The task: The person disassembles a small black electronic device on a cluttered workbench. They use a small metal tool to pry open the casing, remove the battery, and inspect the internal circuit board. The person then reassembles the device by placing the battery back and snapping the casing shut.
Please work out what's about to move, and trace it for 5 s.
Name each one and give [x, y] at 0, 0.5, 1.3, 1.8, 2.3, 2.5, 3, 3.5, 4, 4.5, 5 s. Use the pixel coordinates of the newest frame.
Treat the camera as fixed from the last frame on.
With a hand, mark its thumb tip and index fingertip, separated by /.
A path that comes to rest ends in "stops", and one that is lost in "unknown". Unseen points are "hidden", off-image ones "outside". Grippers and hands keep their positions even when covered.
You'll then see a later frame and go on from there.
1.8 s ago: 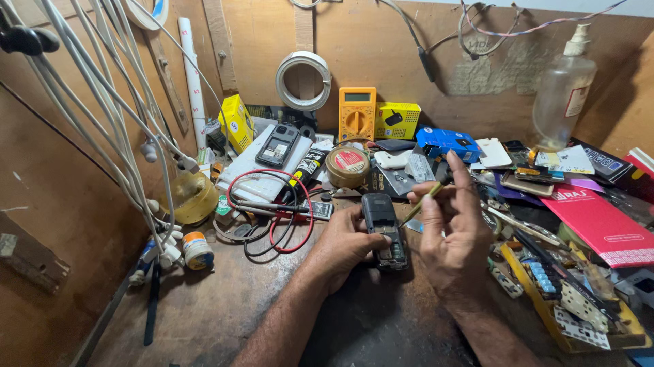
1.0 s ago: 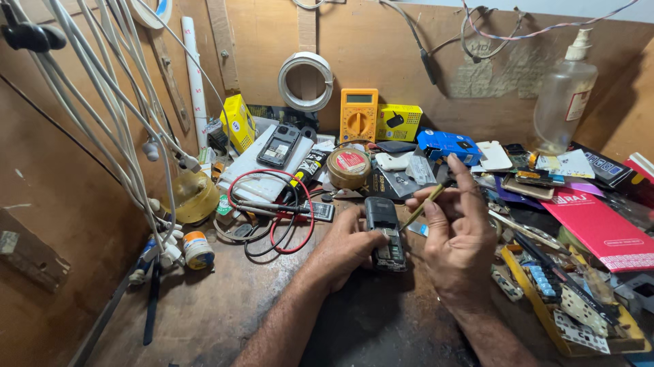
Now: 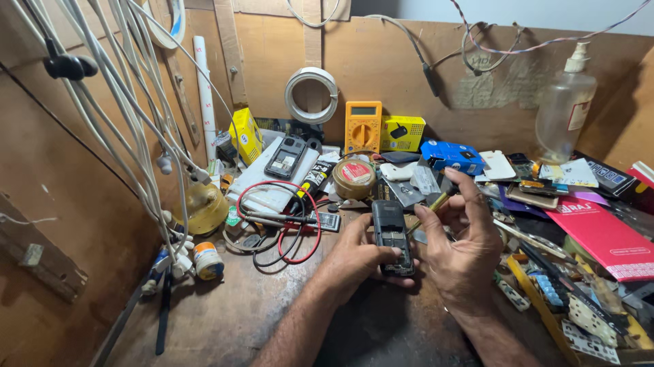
black keypad phone: [392, 238] [391, 237] [384, 229] [380, 225] [377, 225] [377, 226] [382, 234] [393, 229] [395, 213] stops
thin brass screwdriver: [431, 209] [429, 210] [440, 215] [440, 217] [428, 220] [426, 220] [437, 227] [443, 231] [442, 213] [440, 215] [443, 219]
left hand: [397, 252]/[398, 221] [397, 254]/[399, 222] [390, 243]/[388, 214] [388, 238]/[384, 215] [387, 239]/[384, 218] [386, 240]/[384, 222] [388, 247]/[389, 225] [400, 235]/[406, 213] [399, 235]/[408, 203] [399, 235]/[405, 205] [400, 242]/[408, 207]
right hand: [418, 210]/[451, 169] [419, 216]/[455, 167] [427, 220]/[470, 176] [428, 220]/[465, 176] [412, 226]/[442, 183] [409, 232]/[436, 190] [420, 238]/[453, 192] [424, 235]/[457, 194] [421, 220]/[456, 178] [422, 217]/[456, 185] [422, 225]/[458, 181]

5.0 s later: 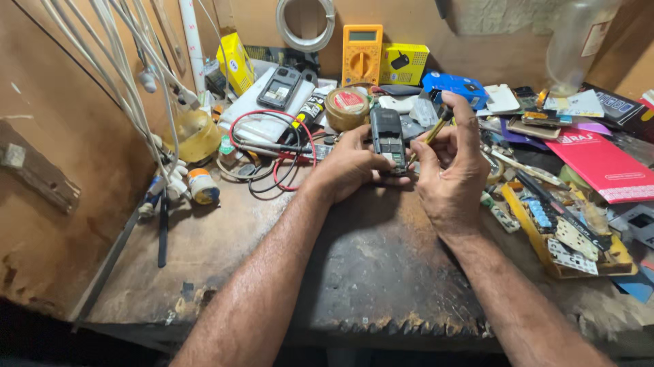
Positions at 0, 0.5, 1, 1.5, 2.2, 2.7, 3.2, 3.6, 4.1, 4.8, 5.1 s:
thin brass screwdriver: [432, 134] [426, 133] [422, 131] [425, 139] [431, 138] [439, 137] [435, 138] [414, 143] [401, 146] [404, 144] [409, 143]
left hand: [392, 165]/[402, 134] [390, 166]/[399, 135] [386, 169]/[395, 134] [392, 165]/[398, 136] [392, 170]/[396, 130] [381, 142]/[394, 139] [384, 150]/[388, 146] stops
right hand: [413, 142]/[449, 92] [412, 139]/[439, 93] [402, 142]/[424, 97] [414, 138]/[438, 96] [418, 144]/[447, 96] [435, 138]/[468, 99] [435, 136]/[467, 101] [408, 145]/[433, 106] [393, 154]/[412, 116] stops

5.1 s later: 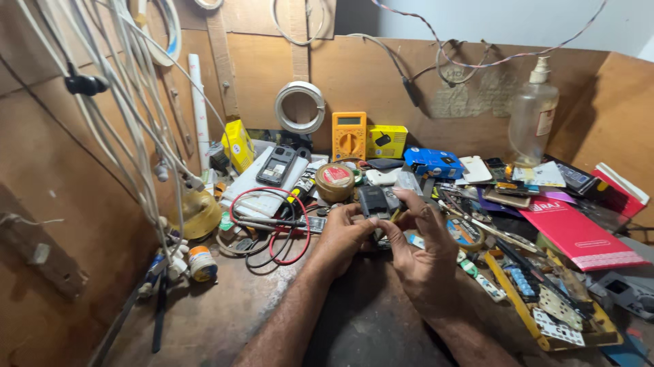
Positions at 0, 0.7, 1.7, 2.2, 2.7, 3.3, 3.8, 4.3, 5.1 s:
black keypad phone: [377, 212] [376, 210] [370, 211] [373, 215] [372, 218] [363, 205] [356, 203] [367, 214] [369, 217]
thin brass screwdriver: [398, 216] [453, 197] [404, 259] [404, 259] [404, 259] [404, 259] [406, 229] [407, 236] [407, 236]
flat metal pry tool: [416, 242] [416, 242] [409, 241] [413, 243] [402, 240] [455, 198] [429, 230] [456, 239] [436, 215]
left hand: [379, 217]/[381, 211] [371, 211]/[377, 208] [371, 203]/[367, 193] [379, 205]/[376, 205] [382, 209]/[373, 210] [368, 192]/[359, 194] [364, 191]/[354, 188] [374, 203]/[364, 203] [376, 206]/[368, 197]
right hand: [382, 224]/[398, 190] [446, 205]/[480, 173] [407, 249]/[419, 241] [407, 248]/[421, 239] [402, 248]/[419, 236] [467, 185]/[473, 185] [414, 230]/[435, 226] [434, 252]/[465, 253] [438, 210]/[428, 232]

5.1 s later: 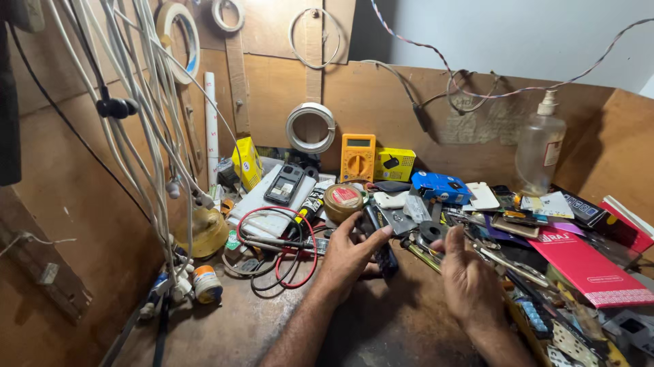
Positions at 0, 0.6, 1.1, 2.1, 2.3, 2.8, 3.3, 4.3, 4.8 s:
flat metal pry tool: [450, 243] [427, 264] [424, 270] [404, 250] [403, 247] [399, 248] [397, 246] [400, 246] [406, 249]
left hand: [389, 230]/[379, 220] [388, 230]/[360, 206] [388, 232]/[358, 204] [367, 215]/[365, 207] [369, 215]/[367, 206] [374, 218]/[364, 207] [374, 217]/[364, 206] [378, 218]/[368, 204] [364, 216]/[366, 210]
right hand: [450, 237]/[439, 258] [412, 262]/[414, 248] [408, 265]/[412, 251] [402, 251]/[403, 247] [399, 250]/[400, 248] [395, 255]/[398, 247] [396, 250]/[394, 252] [400, 250]/[398, 249] [405, 255]/[406, 243]

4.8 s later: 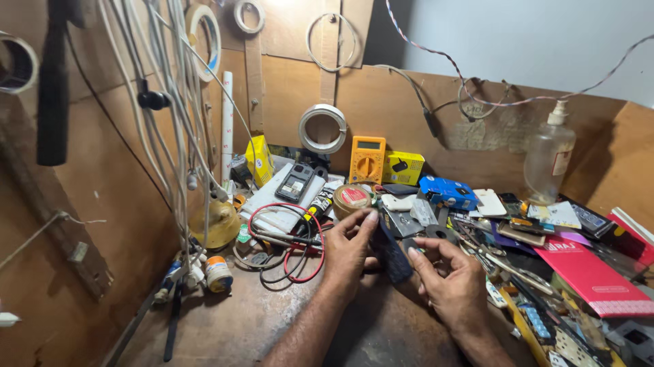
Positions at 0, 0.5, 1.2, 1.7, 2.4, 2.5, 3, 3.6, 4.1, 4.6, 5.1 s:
black keypad phone: [388, 248] [381, 259] [384, 261] [381, 261] [382, 261] [382, 262] [380, 252] [391, 239] [393, 249] stops
flat metal pry tool: [413, 250] [414, 266] [408, 261] [401, 253] [392, 250] [391, 251] [412, 263] [435, 251] [427, 282] [424, 283] [422, 284]
left hand: [374, 216]/[375, 211] [363, 223]/[371, 216] [366, 220]/[370, 222] [365, 216]/[374, 219] [360, 215]/[372, 221] [362, 212]/[370, 220] [376, 218]/[368, 212] [389, 223]/[389, 215] [394, 226]/[398, 224] [392, 226]/[399, 232] [392, 225]/[401, 239]
right hand: [412, 255]/[413, 244] [399, 268]/[400, 252] [404, 260]/[404, 249] [396, 255]/[399, 245] [392, 252]/[390, 253] [394, 255]/[391, 254] [402, 268]/[401, 266] [427, 257]/[433, 259] [412, 272]/[412, 265] [407, 278]/[404, 245] [405, 283]/[404, 244]

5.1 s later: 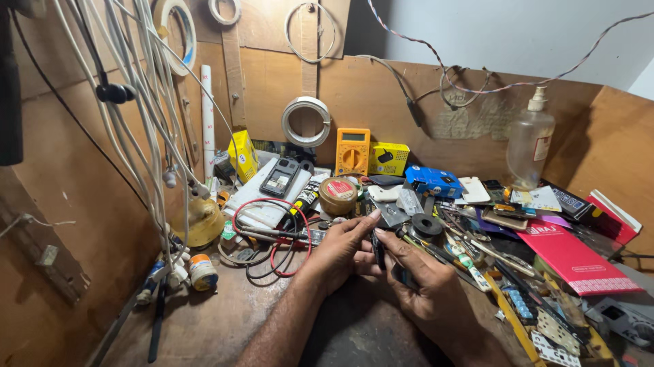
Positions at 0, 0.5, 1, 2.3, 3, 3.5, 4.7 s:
flat metal pry tool: [403, 272] [408, 268] [410, 269] [405, 269] [407, 236] [413, 252] [376, 216]
left hand: [373, 215]/[383, 229] [376, 220]/[385, 223] [376, 218]/[369, 200] [390, 244]/[371, 205] [383, 245]/[366, 206] [388, 245]/[365, 199] [391, 240]/[374, 203]
right hand: [386, 272]/[384, 234] [387, 260]/[383, 241] [389, 265]/[391, 241] [394, 268]/[409, 215] [410, 242]/[409, 240] [400, 230]/[399, 223] [385, 227]/[376, 220]

